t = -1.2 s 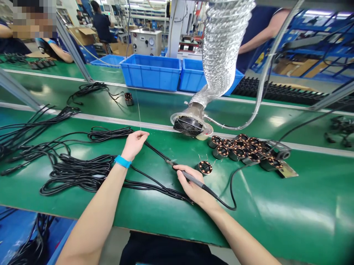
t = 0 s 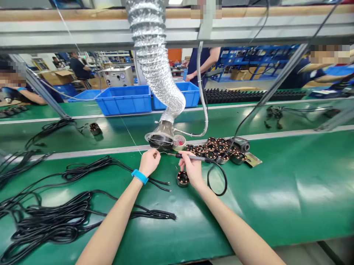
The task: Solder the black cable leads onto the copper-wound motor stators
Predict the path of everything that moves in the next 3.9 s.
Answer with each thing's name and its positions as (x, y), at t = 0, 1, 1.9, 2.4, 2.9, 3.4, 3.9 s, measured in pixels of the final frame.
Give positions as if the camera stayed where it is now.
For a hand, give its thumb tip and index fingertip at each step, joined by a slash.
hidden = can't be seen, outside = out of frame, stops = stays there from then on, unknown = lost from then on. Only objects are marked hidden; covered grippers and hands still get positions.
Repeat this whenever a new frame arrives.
grey soldering iron: (189, 157) (191, 156) (202, 156) (203, 153) (201, 164) (192, 177) (188, 176)
thin solder wire: (127, 129) (128, 131) (125, 131) (125, 132) (127, 139) (115, 121) (115, 121)
left hand: (158, 153)/(159, 157) (160, 155)/(162, 159) (159, 153)/(160, 156) (157, 154)/(159, 156) (157, 158)/(158, 160) (161, 189)/(162, 184) (164, 187)/(162, 186)
right hand: (184, 153)/(179, 153) (184, 152)/(179, 152) (196, 151)/(190, 150) (196, 148)/(191, 144) (193, 155)/(188, 150) (180, 182)/(186, 167) (178, 182)/(180, 169)

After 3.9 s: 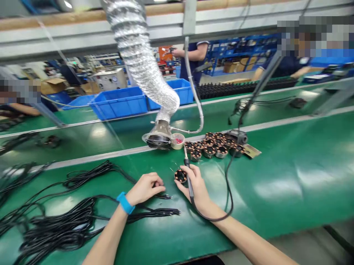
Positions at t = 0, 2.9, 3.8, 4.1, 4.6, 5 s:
grey soldering iron: (188, 173) (173, 175) (176, 176) (171, 173) stops
copper-wound motor stator: (180, 177) (166, 179) stops
left hand: (165, 186)/(164, 186) (149, 164)/(154, 171) (157, 178)/(157, 176) (157, 176)/(158, 177) (158, 177)/(158, 180) (157, 173)/(156, 176)
right hand: (179, 180)/(180, 168) (162, 182)/(163, 171) (170, 183)/(167, 171) (165, 180)/(161, 169) (161, 177)/(160, 167) (161, 176)/(160, 169)

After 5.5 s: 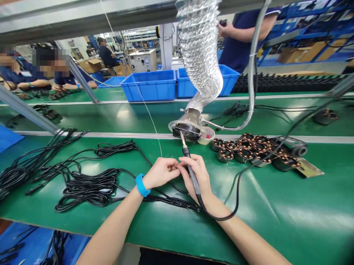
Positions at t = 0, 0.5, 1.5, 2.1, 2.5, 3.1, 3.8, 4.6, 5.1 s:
grey soldering iron: (191, 168) (192, 170) (209, 177) (211, 172) (210, 174) (211, 173) (200, 173) (187, 170) (189, 171)
left hand: (180, 170)/(179, 174) (180, 166)/(177, 170) (176, 164)/(173, 167) (176, 163)/(173, 167) (177, 164)/(174, 167) (177, 164)/(174, 167) (177, 164)/(174, 167) (177, 167)/(175, 170) (178, 167)/(173, 171)
right hand: (182, 166)/(179, 158) (184, 166)/(182, 159) (195, 169)/(190, 171) (199, 166)/(192, 167) (197, 167)/(191, 168) (200, 167)/(193, 168) (191, 166)/(186, 162) (183, 169)/(176, 159) (183, 170)/(178, 161)

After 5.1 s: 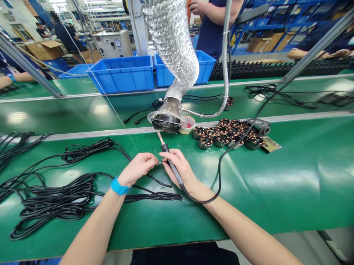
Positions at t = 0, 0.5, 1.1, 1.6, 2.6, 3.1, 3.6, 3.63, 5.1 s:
grey soldering iron: (171, 163) (176, 160) (193, 167) (195, 172) (198, 168) (174, 164) (168, 162) (168, 162) (173, 167)
bundled black cable: (87, 149) (88, 150) (90, 149) (91, 148) (91, 149) (84, 149) (79, 149) stops
left hand: (160, 160)/(156, 166) (161, 159)/(158, 164) (161, 161)/(160, 166) (162, 161)/(160, 166) (162, 161)/(160, 165) (163, 158)/(161, 164) (159, 161)/(162, 160) (159, 162)/(162, 159) (165, 159)/(160, 163)
right hand: (166, 163)/(160, 155) (169, 161)/(165, 150) (181, 159)/(176, 160) (182, 165)/(175, 169) (185, 161)/(178, 163) (166, 160)/(161, 150) (161, 159)/(156, 151) (161, 160)/(155, 151) (166, 166)/(161, 157)

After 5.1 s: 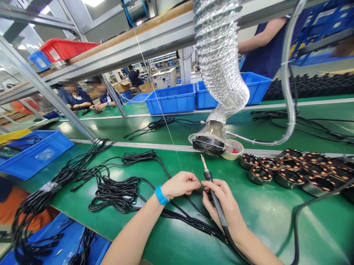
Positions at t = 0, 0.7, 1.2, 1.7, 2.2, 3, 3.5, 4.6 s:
grey soldering iron: (215, 197) (219, 196) (219, 194) (219, 189) (247, 214) (247, 216) (248, 217) (231, 215)
right hand: (206, 192)/(201, 181) (209, 189)/(205, 179) (206, 192)/(209, 181) (210, 191)/(210, 177) (232, 199)/(223, 198) (231, 200)/(223, 203) (233, 201)/(224, 204) (214, 201)/(210, 205)

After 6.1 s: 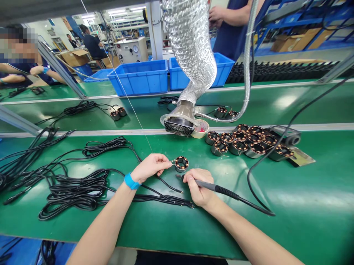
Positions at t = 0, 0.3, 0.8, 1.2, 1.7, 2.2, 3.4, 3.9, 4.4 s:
grey soldering iron: (200, 183) (199, 183) (205, 179) (210, 173) (234, 168) (213, 149) (184, 166) (184, 164) (186, 169)
copper-wound motor stator: (181, 164) (181, 164) (181, 164) (181, 164) (181, 164) (181, 164) (178, 164) (179, 159) (174, 158)
bundled black cable: (105, 146) (106, 147) (98, 144) (96, 145) (107, 147) (104, 147) (104, 146) (99, 143) (104, 151)
left hand: (174, 164)/(170, 167) (174, 164)/(170, 167) (173, 167)/(169, 163) (171, 163)/(168, 164) (173, 164)/(168, 167) (174, 164)/(169, 167) (177, 161)/(172, 165) (175, 163)/(172, 170) (167, 152)/(169, 156)
right hand: (188, 175)/(185, 184) (186, 175)/(184, 183) (191, 171)/(189, 180) (201, 166)/(198, 175) (221, 157)/(211, 166) (208, 141)/(203, 137) (180, 169)/(175, 157) (179, 164)/(172, 156) (181, 170)/(176, 161)

